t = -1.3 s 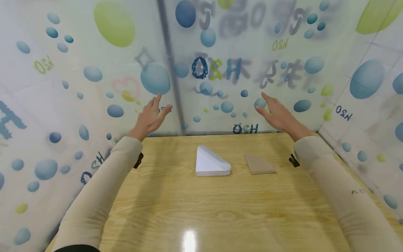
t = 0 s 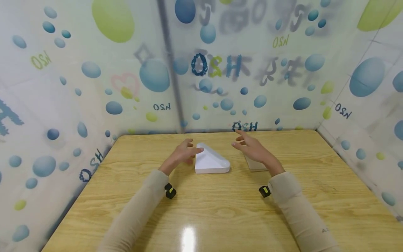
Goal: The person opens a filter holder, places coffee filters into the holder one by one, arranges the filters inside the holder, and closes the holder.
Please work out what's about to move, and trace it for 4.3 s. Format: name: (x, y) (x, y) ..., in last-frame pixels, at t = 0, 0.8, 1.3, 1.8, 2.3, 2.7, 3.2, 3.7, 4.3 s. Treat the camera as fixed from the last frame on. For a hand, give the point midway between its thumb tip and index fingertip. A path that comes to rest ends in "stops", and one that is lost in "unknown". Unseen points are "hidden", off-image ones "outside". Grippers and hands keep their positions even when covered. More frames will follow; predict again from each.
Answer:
left hand: (194, 144) (198, 151) (199, 152) (199, 151) (199, 149) (198, 148) (196, 147) (198, 156) (201, 158)
right hand: (231, 136) (225, 146) (223, 150) (222, 150) unknown

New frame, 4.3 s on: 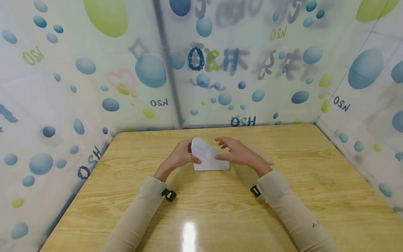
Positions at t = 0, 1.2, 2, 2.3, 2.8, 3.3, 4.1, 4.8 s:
right hand: (211, 148) (206, 154) (204, 155) (205, 154) (208, 152) (214, 147) (222, 141) (230, 139)

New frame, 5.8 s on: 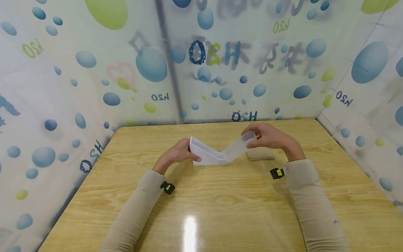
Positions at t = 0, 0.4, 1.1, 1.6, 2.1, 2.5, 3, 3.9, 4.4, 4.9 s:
brown paper coffee filter: (259, 152) (259, 152) (259, 152) (259, 152) (259, 152) (259, 152) (258, 150) (259, 149) (261, 144) (262, 134)
right hand: (241, 141) (241, 141) (249, 137) (257, 140) (259, 147) (259, 148) (260, 147) (262, 144) (264, 139) (267, 131)

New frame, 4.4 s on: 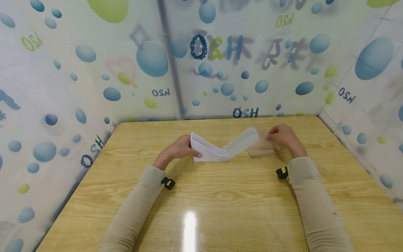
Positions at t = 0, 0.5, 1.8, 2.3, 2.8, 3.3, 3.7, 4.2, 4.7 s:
brown paper coffee filter: (263, 141) (264, 131) (255, 112) (250, 110) (243, 111) (237, 112) (230, 116) (224, 120) (218, 126)
right hand: (265, 136) (269, 128) (263, 112) (259, 111) (251, 112) (245, 114) (238, 118) (232, 122) (226, 126)

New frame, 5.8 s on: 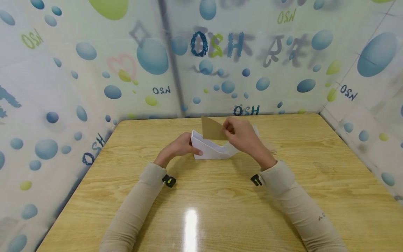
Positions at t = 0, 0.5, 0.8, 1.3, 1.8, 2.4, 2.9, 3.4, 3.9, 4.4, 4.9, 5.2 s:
brown paper coffee filter: (212, 130) (210, 133) (208, 136) (206, 138) (205, 139) stops
right hand: (220, 130) (216, 134) (214, 136) (212, 139) (211, 141) (209, 143) (209, 144) (209, 145) (208, 147) (208, 146) (206, 148) (205, 150)

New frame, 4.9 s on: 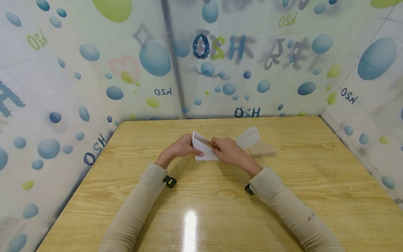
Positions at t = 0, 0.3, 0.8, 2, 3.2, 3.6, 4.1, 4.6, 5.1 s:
right hand: (207, 149) (206, 151) (207, 151) (212, 142) (245, 117) (255, 116) (258, 121) (260, 131) (262, 141)

